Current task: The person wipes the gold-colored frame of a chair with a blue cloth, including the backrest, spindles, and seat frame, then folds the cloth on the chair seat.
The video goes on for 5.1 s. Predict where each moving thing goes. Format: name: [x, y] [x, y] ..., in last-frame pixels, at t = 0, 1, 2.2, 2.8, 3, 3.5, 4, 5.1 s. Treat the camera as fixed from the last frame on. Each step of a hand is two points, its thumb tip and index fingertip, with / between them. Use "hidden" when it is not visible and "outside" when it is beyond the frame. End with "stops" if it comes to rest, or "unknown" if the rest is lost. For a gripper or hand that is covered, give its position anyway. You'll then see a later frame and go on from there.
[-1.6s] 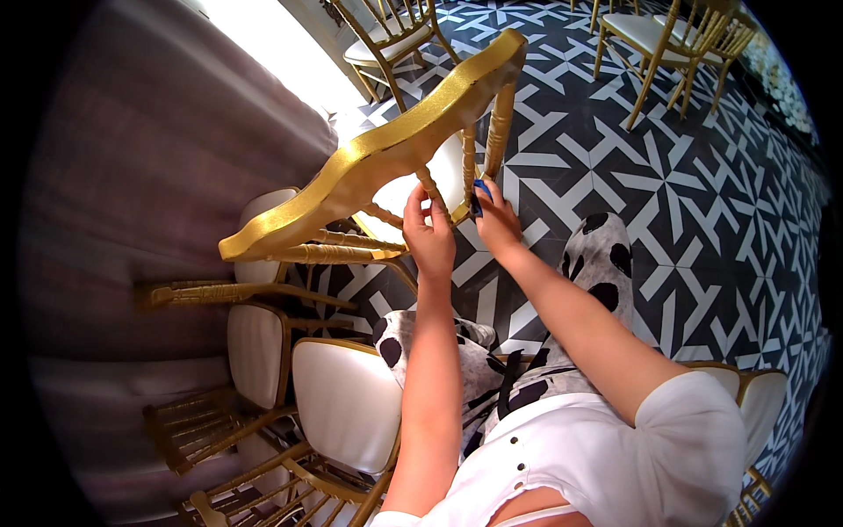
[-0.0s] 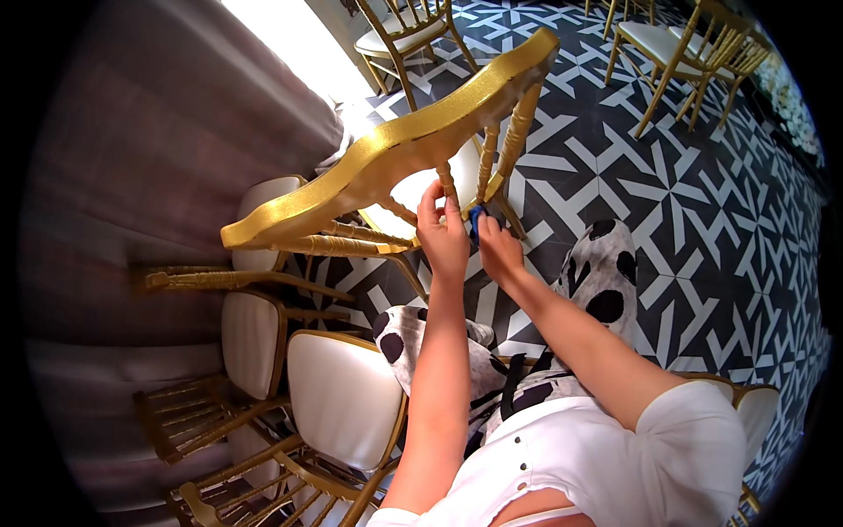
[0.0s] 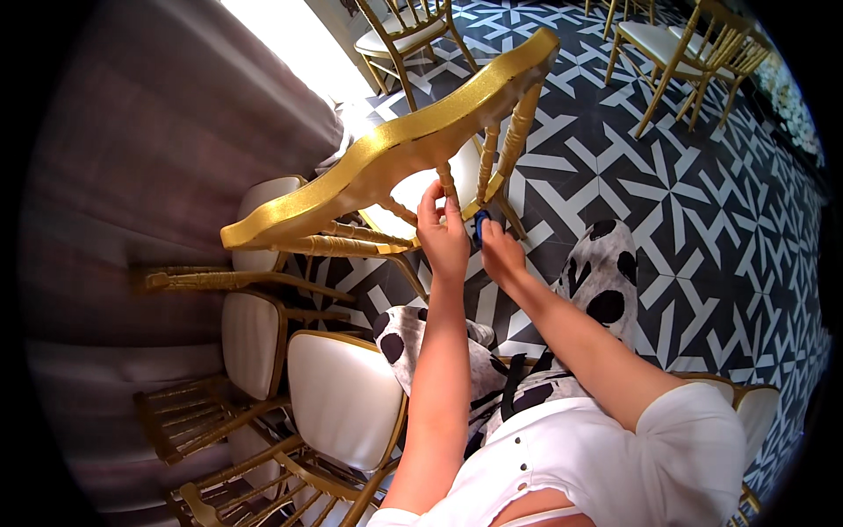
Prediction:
gold chair with white seat: [428, 178] [425, 176] [424, 167] [424, 175] [428, 171] [423, 182] [409, 189] [366, 213]
blue and gray cloth: [481, 224] [468, 222] [523, 114] [498, 165] [497, 181] [484, 212] [506, 173] [405, 259]
left hand: [450, 197]/[442, 179] [445, 200]/[437, 183] [441, 199]/[434, 184] [442, 200]/[432, 183] [445, 201]/[434, 184] [446, 202]/[433, 187] [458, 206]/[448, 187] [387, 264]/[353, 257]
right hand: [489, 244]/[483, 216] [486, 236]/[469, 209] [519, 110]/[542, 87] [488, 161]/[506, 143] [487, 180]/[498, 172] [477, 205]/[484, 195] [487, 186]/[499, 158] [437, 136]/[428, 96]

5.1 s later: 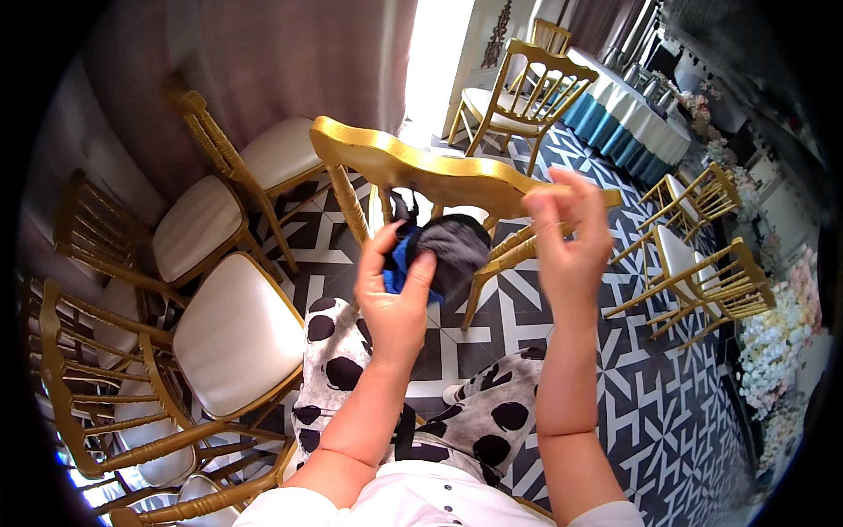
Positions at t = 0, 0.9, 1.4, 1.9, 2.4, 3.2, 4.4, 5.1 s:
blue and gray cloth: [435, 257] [466, 155] [372, 136] [362, 154] [361, 181] [437, 216] [429, 223] [469, 232]
left hand: [420, 250]/[398, 226] [478, 196]/[491, 159] [391, 157]/[392, 135] [389, 179]/[389, 156] [379, 176]/[350, 162] [452, 239]/[459, 223] [436, 243]/[447, 228] [522, 251]/[526, 240]
right hand: [529, 199]/[544, 173] [528, 155]/[529, 176] stops

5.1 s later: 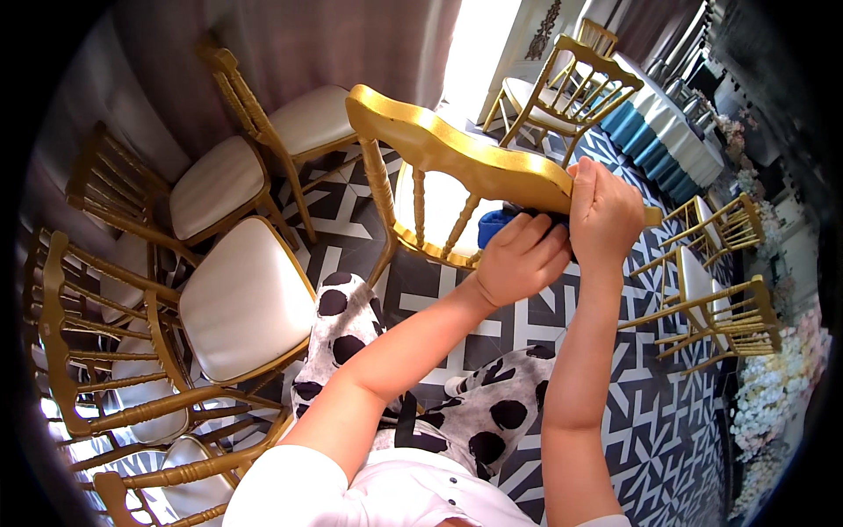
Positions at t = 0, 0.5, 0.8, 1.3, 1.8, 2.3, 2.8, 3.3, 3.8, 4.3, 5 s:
gold chair with white seat: [468, 198] [469, 193] [467, 193] [470, 198] [473, 197] [483, 198] [483, 198] [484, 200] [491, 202] [486, 202] [499, 206]
blue and gray cloth: [503, 227] [469, 185] [497, 214] [365, 146] [411, 170] [500, 222] [525, 265] [536, 213] [590, 243] [581, 234] [577, 250]
left hand: [555, 255]/[561, 244] [472, 210]/[481, 196] [528, 237]/[534, 223] [364, 133]/[356, 133] [427, 179]/[421, 168] [508, 234]/[507, 219] [530, 270]/[535, 230] [528, 198]/[543, 163] [530, 189]/[547, 162] [525, 182]/[541, 160] [517, 172]/[528, 154]
right hand: [584, 159]/[580, 183] [585, 158]/[580, 186] [586, 158]/[581, 183] [588, 159]/[579, 180] [589, 158]/[577, 176] [568, 241]/[578, 220] [482, 275]/[541, 249] [509, 222]/[524, 209] [587, 232]/[614, 236] [563, 227]/[590, 220] [592, 243]/[599, 238]

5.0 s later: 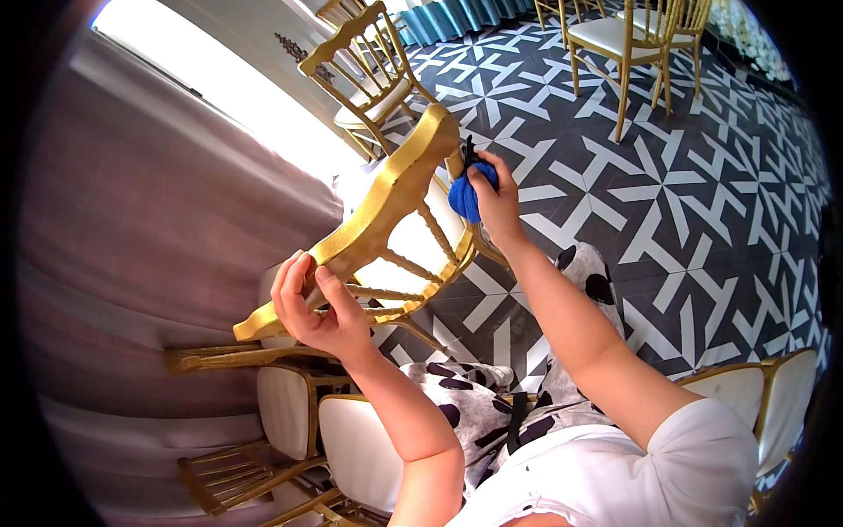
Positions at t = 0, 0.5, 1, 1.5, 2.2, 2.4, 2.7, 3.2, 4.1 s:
gold chair with white seat: [402, 231] [400, 233] [399, 235] [400, 233] [397, 236] [411, 248] [427, 250] [397, 254] [403, 255]
blue and gray cloth: [470, 187] [461, 153] [479, 243] [476, 168] [483, 181] [503, 208] [510, 245] [450, 277] [465, 292]
left hand: [319, 270]/[306, 256] [319, 271]/[307, 256] [326, 272]/[307, 255] [336, 275]/[309, 257] [397, 275]/[344, 286] [392, 288]/[342, 298] [382, 298]/[334, 304] [341, 286]/[306, 279] [438, 313]/[388, 307]
right hand: [469, 169]/[473, 155] [458, 142]/[469, 116] [469, 229]/[481, 203] [451, 169]/[452, 126] [457, 167]/[456, 150] [477, 189]/[476, 170] [484, 227]/[486, 206] [425, 277]/[421, 253] [454, 307]/[441, 258]

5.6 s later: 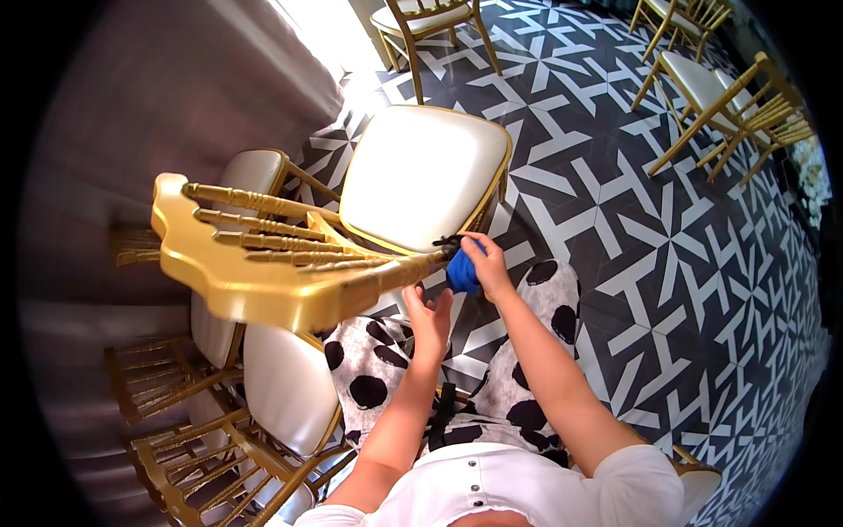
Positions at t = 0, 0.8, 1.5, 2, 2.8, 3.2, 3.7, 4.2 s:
gold chair with white seat: [362, 224] [366, 245] [379, 217] [363, 222] [367, 223] stops
blue and gray cloth: [461, 267] [485, 237] [485, 276] [411, 275] [408, 266] [474, 272] [424, 228] [405, 240]
left hand: [444, 290]/[419, 271] [439, 280]/[423, 270] [405, 282]/[399, 266] [402, 290]/[371, 260] [411, 285]/[370, 263] [412, 282]/[378, 261] [411, 282]/[375, 262] [369, 282]/[364, 276]
right hand: [462, 241]/[460, 234] [480, 210]/[471, 219] [492, 249]/[486, 260] [412, 266]/[418, 249] [411, 271]/[401, 265] [494, 282]/[483, 277] [423, 234]/[423, 207] [417, 260]/[404, 230]

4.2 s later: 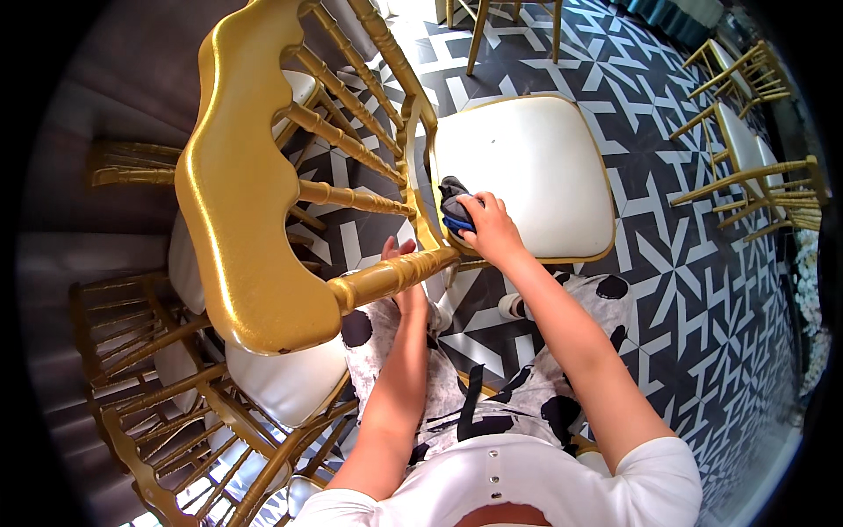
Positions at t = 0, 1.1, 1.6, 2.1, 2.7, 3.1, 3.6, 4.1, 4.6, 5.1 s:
blue and gray cloth: [456, 208] [430, 198] [434, 219] [426, 165] [435, 228] [432, 202] [428, 151] [438, 220] [430, 299] [468, 295]
left hand: [404, 247]/[392, 236] [432, 192]/[425, 167] [437, 242]/[432, 211] [428, 185]/[429, 158] [429, 248]/[433, 226] [428, 215]/[434, 197] [424, 172]/[429, 145] [431, 248]/[437, 221] [428, 276]/[427, 266] [445, 270]/[462, 262]
right hand: [462, 233]/[458, 197] [484, 226]/[486, 198] stops

